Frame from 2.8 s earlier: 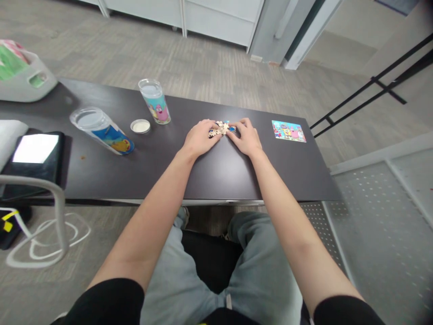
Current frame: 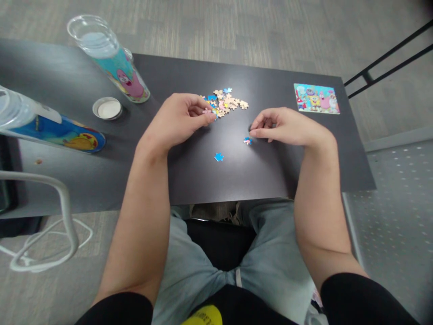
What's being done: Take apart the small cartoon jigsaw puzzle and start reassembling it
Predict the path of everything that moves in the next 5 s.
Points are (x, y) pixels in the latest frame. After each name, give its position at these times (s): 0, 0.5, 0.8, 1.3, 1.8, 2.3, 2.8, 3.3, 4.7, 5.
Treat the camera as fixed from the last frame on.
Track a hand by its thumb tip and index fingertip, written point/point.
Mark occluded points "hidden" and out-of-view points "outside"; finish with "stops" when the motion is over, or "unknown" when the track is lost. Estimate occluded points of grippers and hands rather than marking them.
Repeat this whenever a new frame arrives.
yellow patterned jigsaw piece: hidden (229, 122) (238, 128) (255, 131) (255, 131) (255, 131) (255, 131) (255, 131) hidden hidden
pink jigsaw piece: hidden (216, 117) (212, 114) (222, 123) (236, 131) (242, 132) (250, 133) stops
blue jigsaw piece: hidden hidden hidden hidden hidden (212, 115) (212, 117) (213, 150) stops
left hand: (220, 122)/(213, 118) (232, 127)/(220, 122) (224, 122)/(218, 121) (239, 134)/(218, 123) (228, 119)/(207, 111) (211, 124)/(211, 113) (214, 124)/(212, 117) (214, 131)/(213, 121) (206, 104)/(204, 101) (213, 102)/(206, 106)
right hand: (245, 135)/(252, 133) (220, 123)/(230, 132) (231, 125)/(239, 130) (243, 122)/(248, 123) (232, 129)/(239, 132) (241, 134)/(249, 131) (244, 129)/(248, 125) (240, 115)/(246, 116) (230, 107)/(232, 108) (227, 108)/(240, 105)

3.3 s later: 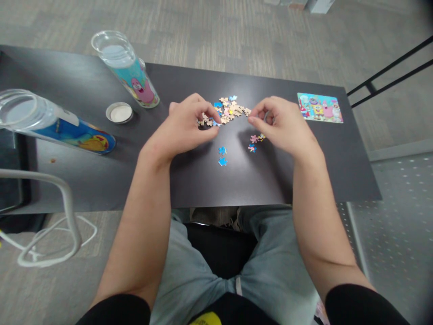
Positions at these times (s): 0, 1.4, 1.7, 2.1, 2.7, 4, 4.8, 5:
left hand: (219, 136)/(218, 126) (212, 110)/(210, 106) (219, 108)/(212, 111) (232, 134)/(227, 124) (234, 137)/(231, 127) (213, 126)/(204, 119) (233, 133)/(228, 126) (235, 132)/(230, 126)
right hand: (244, 121)/(250, 122) (235, 113)/(237, 114) (232, 114)/(245, 111) (254, 133)/(257, 126) (245, 133)/(250, 124) (248, 134)/(257, 127) (223, 128)/(233, 130) (224, 127)/(234, 131)

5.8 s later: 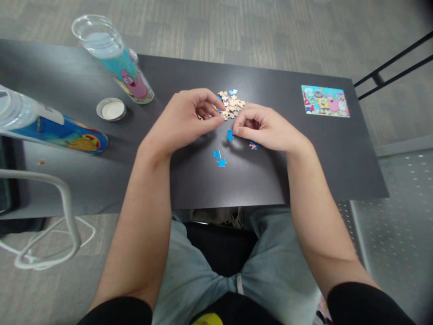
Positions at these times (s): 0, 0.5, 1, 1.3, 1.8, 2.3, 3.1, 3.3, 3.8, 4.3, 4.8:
blue jigsaw piece: (230, 135) (229, 148) (226, 161) stops
blue jigsaw piece: hidden hidden hidden (216, 118) (223, 128) (222, 135) (222, 152) stops
yellow jigsaw piece: hidden hidden hidden hidden hidden (213, 118) (215, 122) (214, 132) (214, 139) (214, 143) (214, 143)
red patterned jigsaw piece: hidden hidden hidden hidden hidden hidden hidden hidden (219, 130) (223, 137) (224, 138)
left hand: (228, 122)/(223, 114) (218, 108)/(204, 107) (216, 127)/(214, 118) (214, 126)/(212, 116) (217, 128)/(219, 125) (215, 124)/(211, 120) (213, 119)/(212, 122) (213, 129)/(209, 128) (222, 134)/(207, 118) (218, 131)/(199, 111) (216, 140)/(199, 110)
right hand: (226, 138)/(237, 137) (227, 146)/(235, 142) (227, 137)/(232, 136) (229, 134)/(229, 132) (227, 135)/(220, 130) (224, 141)/(219, 141) (226, 133)/(219, 127) (225, 135)/(216, 130) (224, 134)/(215, 131) (233, 139)/(227, 140) (226, 136)/(223, 129)

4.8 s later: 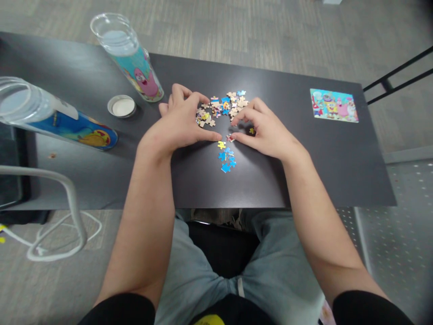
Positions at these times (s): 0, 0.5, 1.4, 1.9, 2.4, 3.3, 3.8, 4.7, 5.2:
yellow jigsaw piece: (222, 144) (217, 154) (213, 163) stops
red patterned jigsaw piece: (231, 138) (224, 154) (227, 155) (227, 155) (227, 155) (227, 155) (227, 155) hidden hidden
yellow and white jigsaw piece: hidden hidden hidden hidden (194, 125) (192, 152) (205, 159) stops
right hand: (233, 136)/(230, 129) (224, 154)/(217, 152) (224, 149)/(216, 148) (223, 144)/(216, 141) (219, 130)/(218, 125) (210, 130)/(211, 130) (214, 131)/(214, 125) (218, 137)/(223, 136) (211, 134)/(214, 133)

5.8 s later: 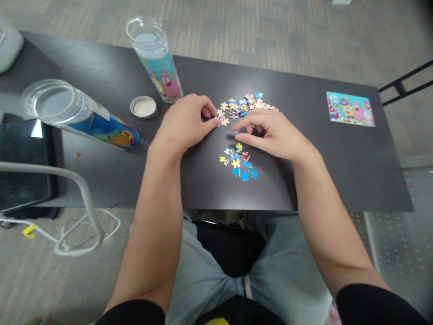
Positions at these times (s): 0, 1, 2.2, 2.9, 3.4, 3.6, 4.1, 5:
pale pink jigsaw piece: hidden hidden hidden (226, 120) (238, 122) (242, 131) (252, 137) hidden
orange jigsaw piece: hidden hidden hidden hidden hidden hidden (221, 107) (229, 125)
left hand: (221, 124)/(215, 120) (234, 122)/(225, 120) (252, 118)/(242, 113) (235, 128)/(221, 122) (258, 132)/(236, 121) (251, 135)/(236, 123) (223, 118)/(218, 108) (232, 115)/(223, 111)
right hand: (234, 139)/(231, 138) (239, 128)/(250, 132) (252, 129)/(256, 125) (281, 128)/(289, 128) (277, 132)/(285, 127) (274, 131)/(280, 129) (258, 147)/(244, 147) (265, 136)/(265, 128)

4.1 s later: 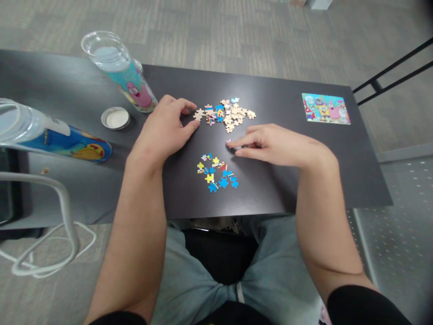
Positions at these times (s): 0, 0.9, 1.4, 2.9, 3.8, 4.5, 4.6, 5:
orange jigsaw piece: (198, 115) (206, 132) (206, 132) hidden hidden hidden hidden hidden
left hand: (201, 125)/(196, 116) (208, 122)/(200, 118) (206, 127)/(199, 122) (203, 126)/(192, 125) stops
right hand: (236, 153)/(224, 153) (245, 141)/(244, 133) (230, 142)/(220, 135) (238, 147)/(229, 152) (243, 136)/(234, 134) (233, 133)/(234, 128) (228, 133)/(231, 128) (232, 133)/(233, 132)

